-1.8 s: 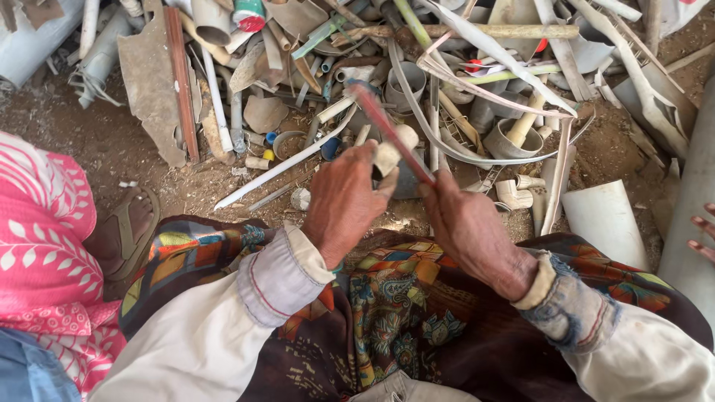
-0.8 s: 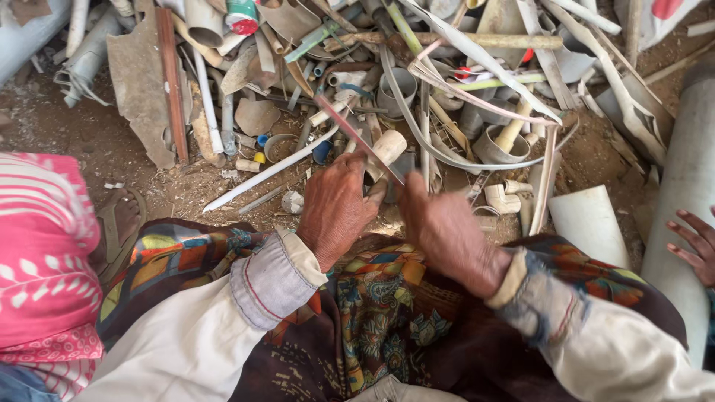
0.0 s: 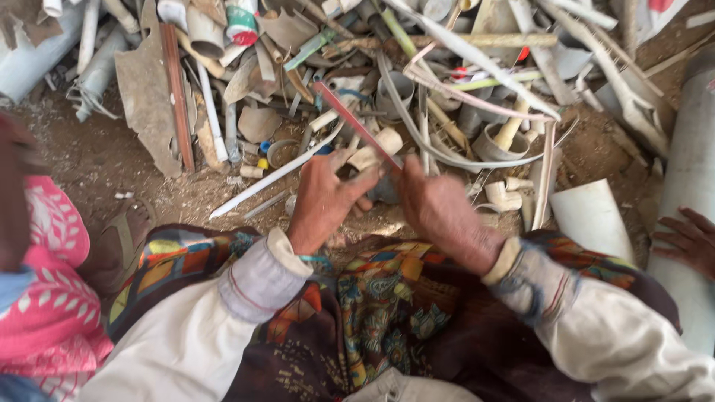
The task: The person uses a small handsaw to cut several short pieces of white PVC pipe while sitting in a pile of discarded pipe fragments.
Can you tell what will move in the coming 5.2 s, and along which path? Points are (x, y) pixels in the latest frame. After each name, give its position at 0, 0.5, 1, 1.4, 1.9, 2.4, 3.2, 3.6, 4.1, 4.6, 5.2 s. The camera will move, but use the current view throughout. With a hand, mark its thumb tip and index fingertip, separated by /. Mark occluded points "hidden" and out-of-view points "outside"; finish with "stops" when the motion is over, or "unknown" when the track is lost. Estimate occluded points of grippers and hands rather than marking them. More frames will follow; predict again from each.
red-bladed small handsaw: (371, 141) (375, 128) (401, 133) (402, 130) (396, 119) (381, 125) (397, 123) (407, 126) (368, 144) (396, 141) (398, 141)
short white PVC pipe fitting: (374, 152) (382, 140) (395, 135) (385, 145) (389, 139) (382, 145) (383, 156) (370, 135) (359, 139) (373, 150) (382, 150)
left hand: (381, 173)/(375, 165) (373, 157)/(387, 160) (389, 157)/(401, 166) (384, 156)/(398, 165) (384, 159)/(395, 154) (378, 164)/(386, 161) (384, 180)/(362, 149) (375, 161)/(351, 136) (358, 165)/(344, 147) (363, 172)/(369, 164) (374, 169)/(372, 154)
right hand: (398, 176)/(409, 176) (407, 177)/(413, 171) (420, 167)/(434, 175) (415, 171)/(426, 172) (421, 169)/(427, 165) (417, 173)/(421, 168) (416, 161)/(429, 167) (415, 165)/(424, 168) (390, 180)/(396, 178) (399, 174)/(403, 182) (398, 171)/(406, 188)

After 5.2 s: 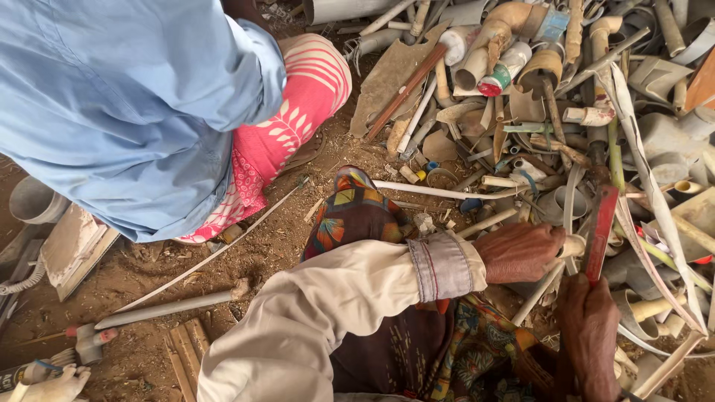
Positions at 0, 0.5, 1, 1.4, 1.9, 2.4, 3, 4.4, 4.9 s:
red-bladed small handsaw: (597, 251) (584, 244) (580, 245) (557, 257) (554, 250) (568, 248) (562, 251) (651, 281) (576, 269)
short white PVC pipe fitting: (569, 246) (556, 242) (554, 244) (557, 248) (560, 249) (557, 253) (565, 253) (595, 286) (558, 315)
left hand: (548, 254)/(554, 242) (553, 260)/(540, 243) (550, 262)/(541, 243) (542, 266)/(543, 235) (544, 267)/(547, 232) (539, 270)/(552, 234) (559, 261)/(548, 242) (573, 302)/(575, 292) (568, 300)/(569, 285)
right hand: (578, 274)/(566, 290) (563, 271)/(557, 272) (558, 269)/(553, 274) (549, 294)/(549, 298) (548, 289)/(547, 301) (557, 288)/(551, 299) (547, 286)/(545, 297) (601, 288)/(594, 293) (568, 304)/(552, 299)

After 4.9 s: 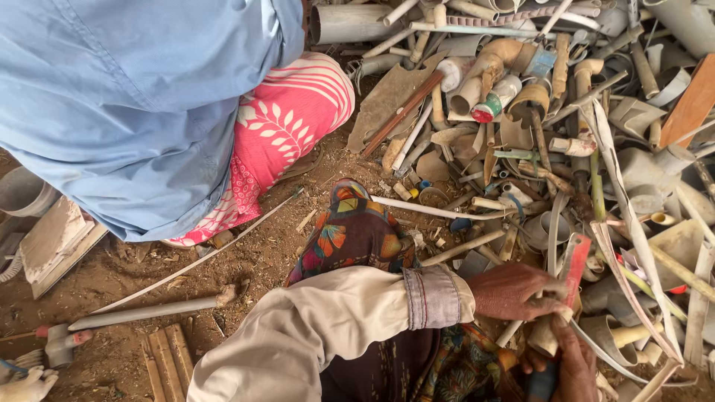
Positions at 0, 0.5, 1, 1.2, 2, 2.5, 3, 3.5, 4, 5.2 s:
red-bladed small handsaw: (569, 285) (577, 301) (594, 307) (609, 318) (554, 302) (558, 312) (572, 302) (575, 289) (555, 266) (533, 261)
short white PVC pipe fitting: (550, 329) (550, 318) (548, 317) (551, 331) (547, 293) (560, 292) (551, 294) (556, 287) (537, 272) (529, 273)
left hand: (560, 315)/(560, 301) (557, 313)/(550, 297) (549, 335)/(541, 308) (538, 343)/(535, 316) (540, 307)/(528, 278) (544, 307)/(546, 272) (528, 299)/(536, 291) (538, 294)/(542, 279) (522, 288)/(526, 270) (511, 286)/(516, 251)
right hand: (560, 318)/(545, 313) (576, 321)/(550, 314) (571, 322)/(558, 317) (575, 327)/(567, 330) (546, 333)/(540, 336) (548, 331)/(552, 331) (549, 321)/(540, 333) (561, 309)/(545, 323) (555, 292)/(552, 301) (529, 303)/(535, 309)

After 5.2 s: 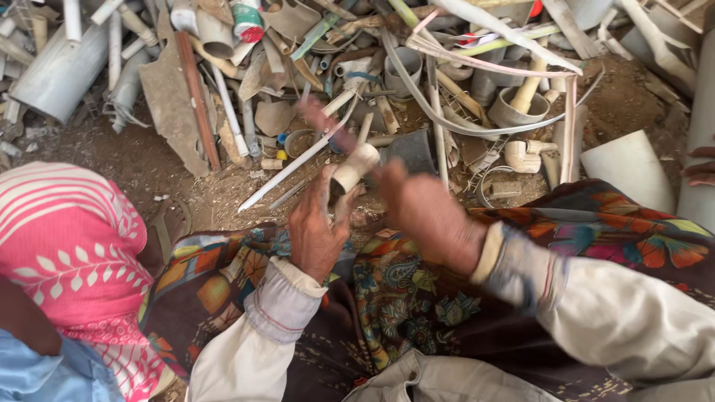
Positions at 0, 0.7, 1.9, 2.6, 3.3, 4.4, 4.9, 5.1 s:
red-bladed small handsaw: (355, 151) (359, 132) (352, 164) (393, 124) (374, 133) (409, 156) stops
short white PVC pipe fitting: (354, 169) (346, 168) (358, 163) (390, 160) (406, 168) (394, 154) (390, 163) (387, 166)
left hand: (352, 192)/(327, 162) (348, 188)/(321, 163) (334, 167)/(349, 173) (355, 176)/(387, 177) (403, 179)/(394, 142) (392, 164)/(376, 135) (395, 178)/(382, 138) (391, 176)/(383, 141)
right hand: (381, 188)/(392, 187) (379, 181)/(394, 182) (378, 192)/(393, 195) (390, 164)/(386, 172) (405, 179)/(410, 183) (401, 175)/(400, 168) (399, 190)/(401, 181) (395, 190)/(401, 182)

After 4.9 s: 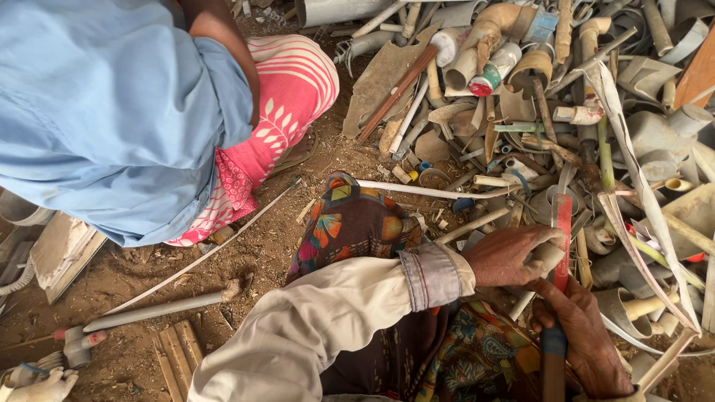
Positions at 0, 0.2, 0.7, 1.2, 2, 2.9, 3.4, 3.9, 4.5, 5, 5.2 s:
red-bladed small handsaw: (560, 268) (567, 269) (564, 269) (602, 279) (570, 235) (570, 266) (554, 250) (560, 244) (541, 244) (549, 247) (582, 258)
short white PVC pipe fitting: (545, 258) (541, 258) (538, 263) (549, 257) (552, 228) (560, 244) (563, 240) (560, 239) (556, 236) (550, 240) (556, 246)
left hand: (540, 272)/(557, 237) (537, 267)/(554, 239) (537, 271)/(541, 254) (550, 265)/(550, 259) (539, 240)/(543, 223) (546, 254)/(558, 238) (539, 249)/(551, 234) (534, 245)/(545, 230) (533, 248)/(543, 235) (527, 250)/(538, 237) (535, 254)/(547, 240)
right hand: (537, 283)/(535, 277) (536, 280)/(537, 278) (525, 283)/(547, 286) (573, 286)/(573, 295) (542, 272)/(546, 269) (547, 280)/(545, 283) (543, 277)/(535, 284) (546, 280)/(555, 274) (529, 286)/(542, 283) (539, 281)/(536, 282) (563, 284)/(553, 285)

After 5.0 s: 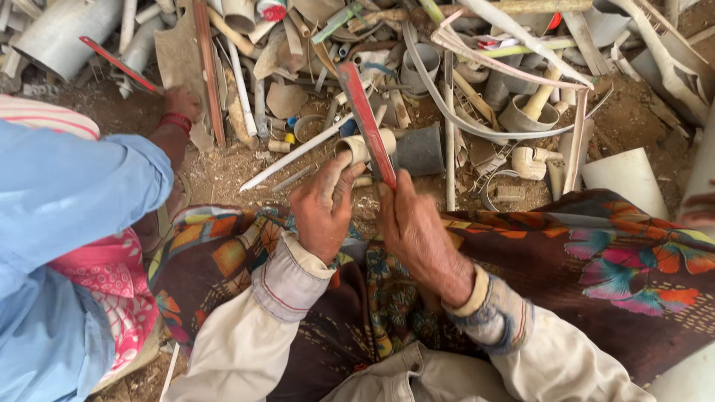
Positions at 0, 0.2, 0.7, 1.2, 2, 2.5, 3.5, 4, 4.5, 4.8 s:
red-bladed small handsaw: (377, 151) (405, 139) (479, 163) (429, 158) (521, 186) (501, 196) (458, 153) (420, 160) hidden hidden
short white PVC pipe fitting: (366, 147) (370, 151) (409, 162) (416, 183) (392, 144) (393, 163) (403, 169) (414, 188) (274, 201) hidden
left hand: (356, 171)/(355, 152) (360, 171)/(358, 153) (381, 195)/(382, 178) (406, 214)/(384, 160) (392, 170)/(386, 116) (382, 177)/(387, 134) (412, 189)/(396, 145) (420, 214)/(407, 167) (281, 230)/(244, 188) (60, 291)/(13, 273)
right hand: (388, 187)/(391, 187) (404, 176)/(403, 180) (449, 181)/(444, 167) (433, 182)/(416, 183) (531, 224)/(535, 226) (529, 231)/(534, 230) (448, 181)/(447, 183) (439, 174)/(424, 201) (412, 164)/(402, 173) (343, 188)/(341, 205)

